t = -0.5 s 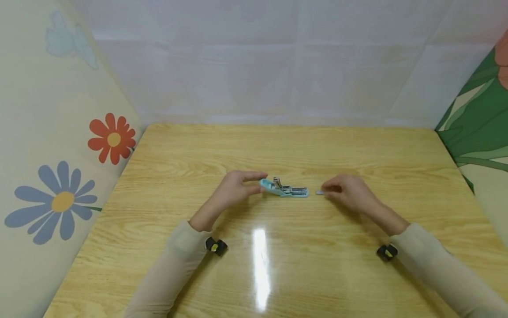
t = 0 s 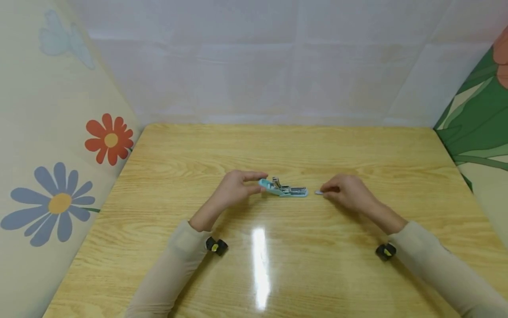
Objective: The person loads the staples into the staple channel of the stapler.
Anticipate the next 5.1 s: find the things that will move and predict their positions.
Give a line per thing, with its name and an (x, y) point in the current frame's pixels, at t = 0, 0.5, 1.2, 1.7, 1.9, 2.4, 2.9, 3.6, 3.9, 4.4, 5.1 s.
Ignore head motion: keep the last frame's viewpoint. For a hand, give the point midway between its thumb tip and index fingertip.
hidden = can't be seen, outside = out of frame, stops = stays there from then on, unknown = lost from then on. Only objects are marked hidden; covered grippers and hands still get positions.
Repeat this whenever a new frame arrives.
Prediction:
strip of silver staples: (319, 193) (318, 192) (319, 190) (325, 180) (327, 175) (329, 168) (316, 171) (303, 174) (299, 175) (298, 181) (296, 188)
right hand: (305, 192) (303, 191) (303, 188) (309, 178) (311, 174) (312, 168) (301, 170) (286, 174) (283, 175) (282, 180) (282, 188)

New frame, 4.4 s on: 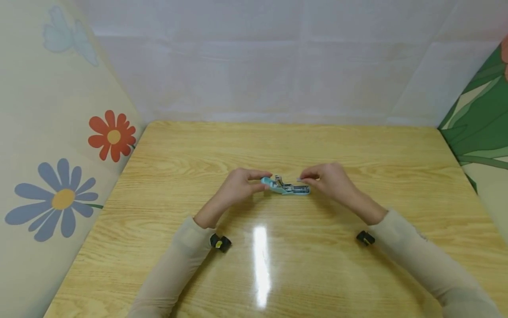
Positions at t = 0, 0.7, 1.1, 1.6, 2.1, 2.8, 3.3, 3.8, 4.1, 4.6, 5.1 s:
light blue stapler: (284, 187) (284, 187) (284, 187) (284, 187) (284, 188) (288, 186) (294, 186) (298, 185) (299, 186) (303, 188) (305, 188)
left hand: (255, 180) (255, 180) (255, 180) (255, 180) (255, 181) (263, 177) (277, 176) (284, 179) (287, 181) (290, 188) (287, 187)
right hand: (284, 179) (284, 186) (283, 187) (282, 188) (285, 188) (288, 188) stops

